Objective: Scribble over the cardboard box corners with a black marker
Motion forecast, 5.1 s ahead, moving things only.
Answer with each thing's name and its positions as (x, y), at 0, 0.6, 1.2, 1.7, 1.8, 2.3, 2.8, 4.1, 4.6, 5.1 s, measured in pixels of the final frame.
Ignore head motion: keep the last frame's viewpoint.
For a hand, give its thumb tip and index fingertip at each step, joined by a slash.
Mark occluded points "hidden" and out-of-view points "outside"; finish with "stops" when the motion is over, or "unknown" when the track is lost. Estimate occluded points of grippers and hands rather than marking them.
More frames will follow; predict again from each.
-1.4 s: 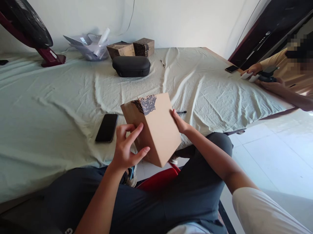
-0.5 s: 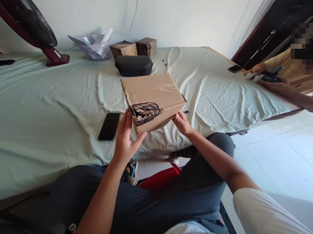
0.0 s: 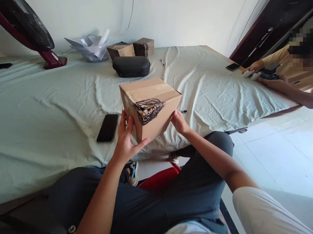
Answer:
cardboard box with scribbled corner: (149, 108) (148, 108) (148, 112) (147, 113) (147, 113) (147, 115) (147, 115) (135, 112) (136, 109) (141, 109)
black marker: (183, 111) (183, 111) (183, 111) (183, 111) (183, 111) (183, 111) (183, 111) (172, 113) (174, 112) (178, 115)
left hand: (148, 139)/(130, 115) (148, 139)/(129, 114) (148, 138)/(127, 113) (147, 138)/(126, 113) (147, 138)/(126, 113) (147, 138)/(125, 112) (146, 137)/(126, 112) (140, 136)/(112, 111) (138, 137)/(113, 112) (140, 137)/(117, 112)
right hand: (173, 109)/(162, 108) (172, 110)/(161, 107) (170, 110)/(160, 108) (169, 110)/(159, 108) (169, 111)/(159, 109) (168, 112)/(158, 108) (168, 111)/(158, 108) (171, 117)/(166, 112) (171, 112)/(168, 112) (167, 115)/(168, 106)

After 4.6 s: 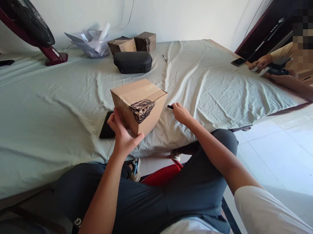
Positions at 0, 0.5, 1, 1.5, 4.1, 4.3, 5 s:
cardboard box with scribbled corner: (138, 106) (143, 106) (144, 106) (144, 107) (151, 123) (150, 123) (143, 113)
black marker: (177, 109) (181, 112) (183, 99) (198, 113) (178, 129) (177, 130) (195, 131)
left hand: (140, 134)/(116, 108) (143, 134)/(119, 109) (146, 133)/(121, 109) (153, 134)/(123, 110) (147, 138)/(127, 115) (149, 139)/(127, 115) (155, 140)/(127, 116)
right hand: (174, 109)/(171, 109) (169, 112)/(170, 103) (184, 93)/(180, 90) (171, 112)/(173, 93) (159, 118)/(162, 122) (158, 120)/(161, 124) (170, 115)/(172, 121)

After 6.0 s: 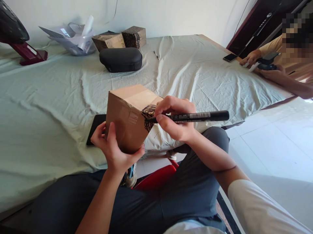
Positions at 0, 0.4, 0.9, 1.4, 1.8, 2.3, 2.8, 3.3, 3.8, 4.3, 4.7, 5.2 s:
cardboard box with scribbled corner: (133, 117) (131, 117) (131, 117) (130, 120) (130, 121) (132, 121) (131, 121) (117, 106) (115, 104) stops
black marker: (190, 118) (185, 105) (189, 95) (183, 110) (170, 127) (172, 127) (160, 136) (181, 101) (170, 106) (169, 110) stops
black marker cap: hidden hidden hidden hidden hidden hidden (162, 108) (162, 108) (162, 108) (160, 109) (157, 108) (156, 105)
left hand: (145, 145)/(113, 122) (144, 145)/(111, 121) (141, 145)/(108, 120) (137, 145)/(102, 120) (134, 145)/(101, 120) (136, 144)/(104, 120) (136, 143)/(104, 120) (129, 132)/(93, 113) (122, 129)/(89, 111) (120, 129)/(85, 112) (118, 128)/(83, 112) (107, 133)/(80, 113)
right hand: (156, 115)/(160, 121) (150, 102)/(159, 107) (160, 93)/(168, 101) (156, 104)/(161, 108) (143, 118)/(146, 120) (145, 117)/(147, 117) (136, 132)/(136, 129) (173, 96)/(168, 88) (168, 107)/(166, 105) (170, 111)/(167, 110) (164, 111)/(161, 109) (158, 107)/(158, 106)

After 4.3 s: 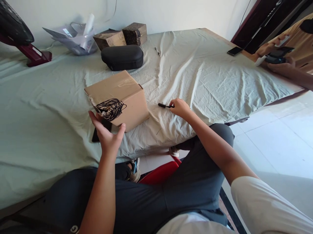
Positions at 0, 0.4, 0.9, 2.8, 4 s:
cardboard box with scribbled corner: (118, 101) (118, 101) (118, 101) hidden (131, 95)
black smartphone: (102, 129) (102, 128) (103, 125) (81, 130) (101, 130)
left hand: (123, 126)/(89, 110) (121, 125)/(87, 110) (111, 130)/(85, 111) (102, 127)/(81, 118) (113, 127)/(101, 129)
right hand: (172, 108)/(169, 107) (166, 108)/(163, 106) (160, 104)/(159, 103) unknown

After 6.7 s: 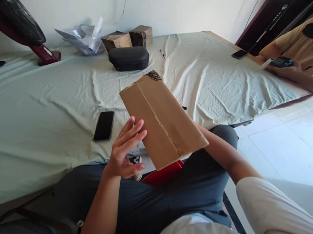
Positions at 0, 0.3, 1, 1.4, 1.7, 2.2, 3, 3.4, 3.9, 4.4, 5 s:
cardboard box with scribbled corner: (160, 120) (152, 116) (141, 113) (141, 113) (143, 114) (136, 121) (137, 121) (137, 120) (144, 121) (149, 123) (144, 121)
black marker: (184, 108) (184, 108) (184, 108) (184, 108) (184, 108) (178, 107) (173, 105) (175, 106) (206, 91) (174, 121) (170, 133)
left hand: (144, 166)/(140, 130) (120, 133)/(127, 112) (138, 135)/(119, 109) (126, 124)/(126, 112) (130, 124)/(129, 117) (132, 129)/(111, 104) (132, 128)/(111, 104) (132, 128)/(111, 105) (142, 129)/(116, 109) (148, 132)/(123, 111) (148, 132)/(118, 111)

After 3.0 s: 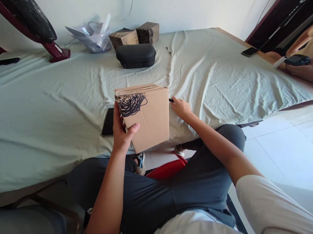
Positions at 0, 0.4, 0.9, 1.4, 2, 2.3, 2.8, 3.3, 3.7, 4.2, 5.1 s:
cardboard box with scribbled corner: (144, 117) (144, 117) (151, 118) (155, 120) (151, 118) (146, 115) (133, 109) (132, 109) (133, 109) (136, 110) (141, 109)
black marker: (178, 103) (180, 104) (218, 88) (181, 118) (178, 129) (177, 137) (175, 145) (177, 147) (182, 145) (182, 144) (196, 121)
left hand: (140, 124)/(119, 100) (140, 124)/(119, 101) (149, 125)/(124, 105) (155, 128)/(131, 108) (155, 128)/(125, 108) (156, 129)/(120, 110) (150, 126)/(116, 112) (153, 127)/(118, 112) (155, 127)/(121, 112) (158, 129)/(126, 114) (158, 131)/(132, 115)
right hand: (172, 103)/(172, 102) (180, 107)/(174, 95) (204, 64)/(184, 76) (156, 114)/(160, 112) (157, 124)/(157, 125) (150, 130)/(152, 131) (150, 133)/(151, 136) (156, 130)/(160, 137) (158, 129)/(160, 133) (157, 129)/(159, 131) (165, 118)/(171, 119)

